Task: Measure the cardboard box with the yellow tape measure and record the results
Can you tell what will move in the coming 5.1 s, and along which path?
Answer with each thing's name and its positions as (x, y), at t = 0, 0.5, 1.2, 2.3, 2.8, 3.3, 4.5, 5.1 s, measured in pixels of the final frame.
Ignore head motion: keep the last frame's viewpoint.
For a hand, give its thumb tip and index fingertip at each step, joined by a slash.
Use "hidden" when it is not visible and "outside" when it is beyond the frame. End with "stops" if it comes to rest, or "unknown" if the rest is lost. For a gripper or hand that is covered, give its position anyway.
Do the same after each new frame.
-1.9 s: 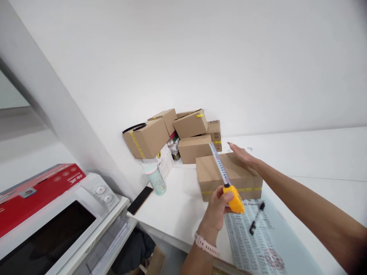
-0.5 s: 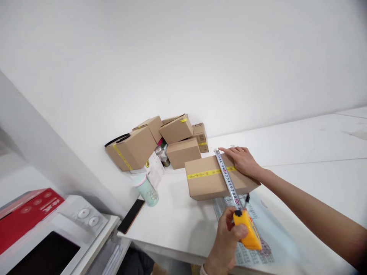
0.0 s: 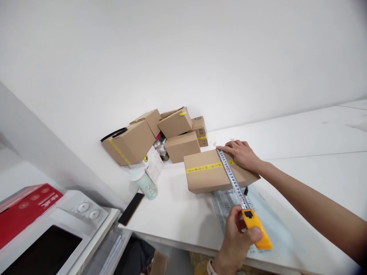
cardboard box with yellow tape stripe: (218, 170) (219, 170) (206, 179) (208, 168) (209, 164) stops
yellow tape measure: (256, 229) (252, 232) (200, 198) (181, 188) (244, 235) (203, 170) (199, 155) (199, 155)
black and clear pen: (245, 194) (245, 194) (245, 194) (245, 194) (245, 194) (245, 194) (252, 171) (255, 174)
left hand: (263, 233)/(251, 214) (257, 240)/(247, 215) (202, 199)/(195, 184) (184, 187)/(180, 181) (253, 261)/(242, 216) (213, 177)/(193, 151) (249, 215)/(241, 192) (249, 211)/(244, 196)
right hand: (232, 151)/(217, 148) (230, 150)/(220, 143) (232, 159)/(229, 157) (228, 159)/(221, 152) unknown

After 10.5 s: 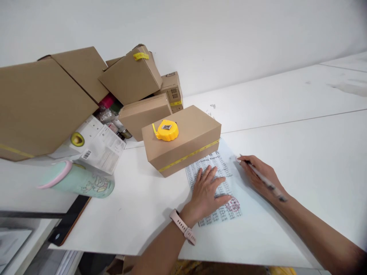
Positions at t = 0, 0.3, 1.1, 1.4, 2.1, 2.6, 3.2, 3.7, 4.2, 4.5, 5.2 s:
yellow tape measure: (167, 131) (167, 131) (167, 131) (172, 149) (208, 138) (239, 173) (143, 143) (155, 142) (159, 148) (238, 254) (233, 188)
black and clear pen: (263, 179) (251, 181) (268, 213) (251, 211) stops
light blue printed report sheet: (223, 186) (227, 190) (253, 229) (253, 231) (251, 239) stops
left hand: (232, 198)/(226, 180) (235, 205)/(228, 184) (253, 246)/(241, 214) (183, 167)/(157, 146) (230, 151)/(207, 126) (283, 193)/(245, 150) (138, 134)/(148, 138) (149, 134)/(158, 138) (151, 143)/(162, 142) outside/(254, 238) (239, 184)/(240, 177)
right hand: (244, 165)/(239, 162) (247, 168)/(233, 161) (270, 198)/(252, 189) (271, 197)/(251, 187) (276, 200)/(257, 187) (309, 154)/(261, 177) (277, 112)/(279, 123) (253, 124)/(245, 137) (258, 121)/(264, 135) (237, 108)/(245, 122) (216, 115)/(205, 117)

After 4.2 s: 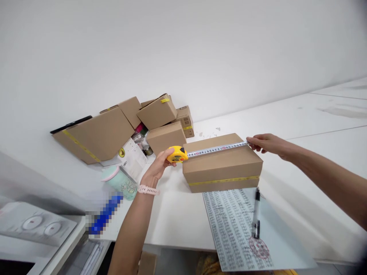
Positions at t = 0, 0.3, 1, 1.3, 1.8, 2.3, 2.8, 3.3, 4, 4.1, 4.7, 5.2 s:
cardboard box with yellow tape stripe: (221, 163) (221, 163) (221, 163) (221, 163) (221, 163) (221, 163) (221, 163) (221, 163) (218, 159) (218, 156) (217, 149) (216, 148)
yellow tape measure: (177, 155) (224, 206) (226, 179) (226, 178) (224, 178) (222, 176) (218, 183) (215, 182) (175, 176) (173, 166) (219, 200) (216, 195)
left hand: (175, 149)/(180, 150) (224, 201)/(232, 194) (221, 164)/(229, 169) (217, 162)/(228, 169) (211, 162)/(227, 167) (212, 160)/(224, 166) (211, 169)/(222, 173) (209, 170)/(220, 174) (174, 170)/(179, 166) (171, 160)/(176, 158) (223, 200)/(216, 182) (217, 193)/(215, 179)
right hand: (243, 137)/(251, 147) (225, 129)/(233, 138) (216, 134)/(210, 136) (215, 135)/(210, 135) (215, 134)/(212, 139) (213, 137)/(210, 139) (213, 138)/(210, 139) (213, 137)/(209, 137) (245, 141)/(238, 138) (236, 135)/(235, 133) (231, 128)/(234, 131) (225, 131)/(210, 127)

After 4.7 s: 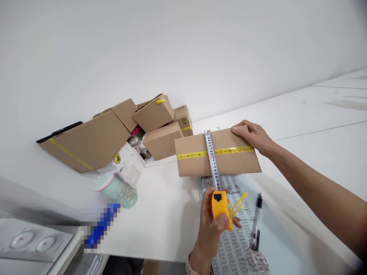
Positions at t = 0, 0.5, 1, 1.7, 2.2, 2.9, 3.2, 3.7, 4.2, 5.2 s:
cardboard box with yellow tape stripe: (217, 153) (216, 152) (216, 152) (216, 163) (214, 149) stops
yellow tape measure: (221, 209) (218, 202) (221, 203) (223, 230) (212, 227) (209, 169) (201, 155) (205, 142) stops
black and clear pen: (257, 222) (257, 222) (257, 222) (257, 222) (257, 222) (257, 222) (257, 222) (330, 249) (314, 226) (293, 194)
light blue printed report sheet: (250, 231) (250, 231) (250, 231) (250, 231) (250, 231) (250, 231) (250, 230) (245, 205) stops
left hand: (226, 215)/(218, 190) (219, 204)/(216, 187) (228, 207)/(219, 186) (230, 242)/(216, 207) (223, 249)/(208, 200) (222, 185)/(200, 149) (207, 161)/(199, 144) (215, 151)/(207, 138) (272, 235)/(247, 193) unknown
right hand: (231, 129)/(234, 132) (225, 132)/(208, 128) (219, 136)/(205, 131) (229, 162)/(225, 149) (257, 153)/(250, 139) (261, 187)/(251, 184) (252, 209)/(257, 210) (300, 210)/(288, 209) unknown

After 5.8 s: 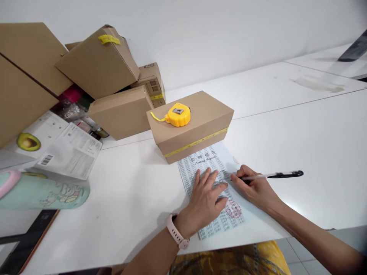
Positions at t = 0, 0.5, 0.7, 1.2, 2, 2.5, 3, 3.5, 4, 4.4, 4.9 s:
black and clear pen: (268, 176) (267, 176) (268, 175) (268, 175) (269, 175) (269, 174) (270, 175) (270, 173) (271, 172) (269, 174) (279, 175)
right hand: (230, 175)/(240, 183) (231, 176)/(241, 184) (231, 175)/(241, 184) (232, 174)/(240, 183) (232, 174)/(241, 183) (232, 174)/(242, 182) (233, 173)/(242, 182) (233, 173)/(244, 182) (234, 173)/(245, 181) (234, 173)/(245, 181) (238, 169)/(246, 177)

